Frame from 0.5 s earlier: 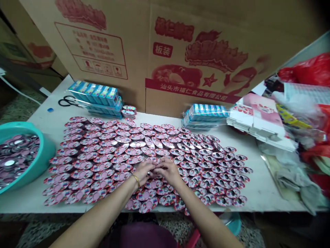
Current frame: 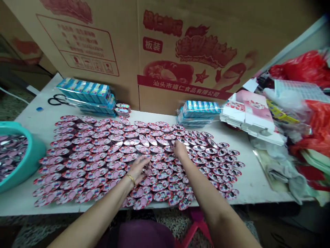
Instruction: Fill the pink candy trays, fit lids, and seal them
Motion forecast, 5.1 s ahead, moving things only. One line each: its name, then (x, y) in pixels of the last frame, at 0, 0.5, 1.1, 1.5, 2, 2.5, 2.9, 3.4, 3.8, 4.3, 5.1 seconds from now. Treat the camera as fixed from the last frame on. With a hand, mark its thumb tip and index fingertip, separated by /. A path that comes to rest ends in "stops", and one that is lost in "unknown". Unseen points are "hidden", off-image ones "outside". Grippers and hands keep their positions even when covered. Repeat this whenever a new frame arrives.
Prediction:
handful of small round pink and silver lids: (145, 169) (142, 170) (141, 228) (175, 235) (178, 243) (169, 242) (170, 232) (162, 227) (162, 232) (148, 232) (139, 236)
left hand: (151, 159)/(148, 159) (145, 157)/(149, 159) (154, 217)/(154, 224) (183, 223)/(183, 227) (179, 223)/(181, 223) (172, 222)/(174, 227) (171, 222)/(173, 223) (163, 220)/(166, 218) (164, 221)/(166, 220) (151, 219)/(153, 218) (142, 215)/(146, 221)
right hand: (173, 148)/(174, 146) (162, 151)/(162, 146) (192, 207)/(192, 207) (189, 199)/(191, 191) (180, 233)/(178, 230) (177, 246)/(168, 237) (183, 221)/(177, 218) (179, 196)/(179, 186) (167, 225)/(165, 217) (166, 193)/(164, 187) (163, 188)/(162, 184)

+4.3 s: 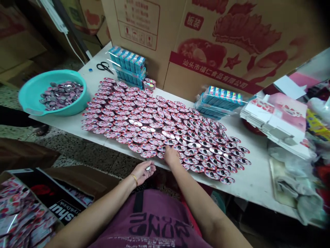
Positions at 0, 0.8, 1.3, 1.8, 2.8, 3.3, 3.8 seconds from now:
handful of small round pink and silver lids: (148, 168) (142, 166) (142, 159) hidden hidden hidden hidden
left hand: (152, 161)/(153, 162) (147, 155)/(149, 160) (141, 144)/(150, 147) (153, 140)/(158, 143) (60, 96)/(50, 92) (62, 92)/(63, 94) (60, 83)/(61, 85)
right hand: (167, 153)/(167, 149) (166, 147)/(166, 146) (154, 152)/(154, 148) (164, 156)/(162, 155) unknown

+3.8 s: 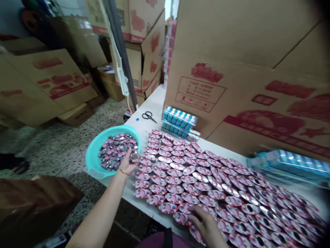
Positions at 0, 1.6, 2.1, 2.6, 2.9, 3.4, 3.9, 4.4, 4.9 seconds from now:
handful of small round pink and silver lids: (134, 158) hidden hidden (135, 202) (175, 200) outside outside outside outside
right hand: (191, 216)/(188, 213) (163, 138)/(163, 139) (164, 137)/(164, 136) (162, 145)/(160, 143) (180, 198)/(178, 190) outside (266, 238)/(260, 226) outside unknown

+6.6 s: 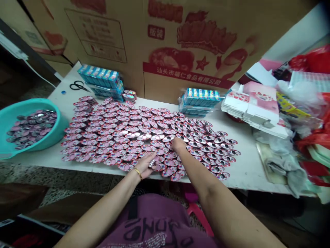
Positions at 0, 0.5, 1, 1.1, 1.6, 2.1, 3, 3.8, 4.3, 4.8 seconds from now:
handful of small round pink and silver lids: (152, 164) (164, 172) (164, 172) (164, 171) (163, 172) (172, 181) (173, 176) (183, 183) (181, 174) (184, 172)
left hand: (156, 153)/(155, 155) (170, 162)/(169, 165) (170, 162)/(171, 167) (168, 160)/(170, 165) (168, 164)/(170, 166) (179, 171)/(179, 178) (178, 176)/(182, 169) (190, 183)/(191, 181) (186, 168)/(187, 169) (190, 165)/(192, 165)
right hand: (172, 147)/(175, 142) (173, 163)/(172, 163) (186, 167)/(185, 167) (190, 165)/(189, 164) (186, 165)/(189, 160) (176, 173)/(174, 171) (184, 170)/(182, 165) (189, 187)/(185, 178) (213, 173)/(215, 171) (208, 170)/(211, 166)

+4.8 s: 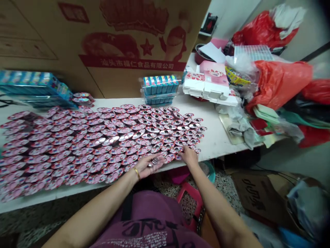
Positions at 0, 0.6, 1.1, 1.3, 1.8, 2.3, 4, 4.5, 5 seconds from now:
handful of small round pink and silver lids: (153, 163) (152, 165) (149, 162) (147, 165) (141, 161) (140, 161) hidden hidden hidden
left hand: (157, 155)/(160, 154) (158, 161)/(159, 157) (148, 151)/(154, 153) (148, 151)/(154, 155) (142, 151)/(146, 153) (136, 147)/(147, 150) outside outside outside
right hand: (178, 152)/(181, 147) (178, 148)/(178, 146) (170, 148)/(170, 143) (151, 165)/(146, 162) (168, 144)/(169, 139) (143, 160)/(140, 156) unknown

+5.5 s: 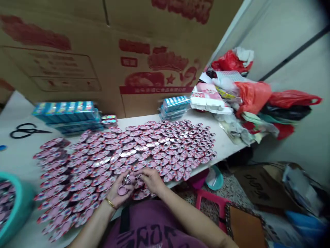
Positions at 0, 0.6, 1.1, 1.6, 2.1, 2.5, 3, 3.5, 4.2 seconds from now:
handful of small round pink and silver lids: (127, 184) (191, 162) (205, 155) (207, 160) (204, 157) (206, 160) (199, 158) (197, 160) (190, 158)
left hand: (129, 173)/(130, 172) (190, 154)/(191, 154) (207, 146)/(208, 150) (211, 151)/(210, 156) (208, 149)/(205, 153) (206, 150)/(206, 154) (201, 152)/(199, 149) (199, 152)/(196, 150) (192, 151)/(189, 148)
right hand: (141, 177)/(136, 177) (216, 154)/(217, 154) (213, 148)/(210, 147) (216, 150)/(213, 150) (211, 150)/(210, 147) (205, 152)/(203, 154) (203, 148)/(201, 144) (197, 150)/(196, 151) (191, 149)/(188, 148)

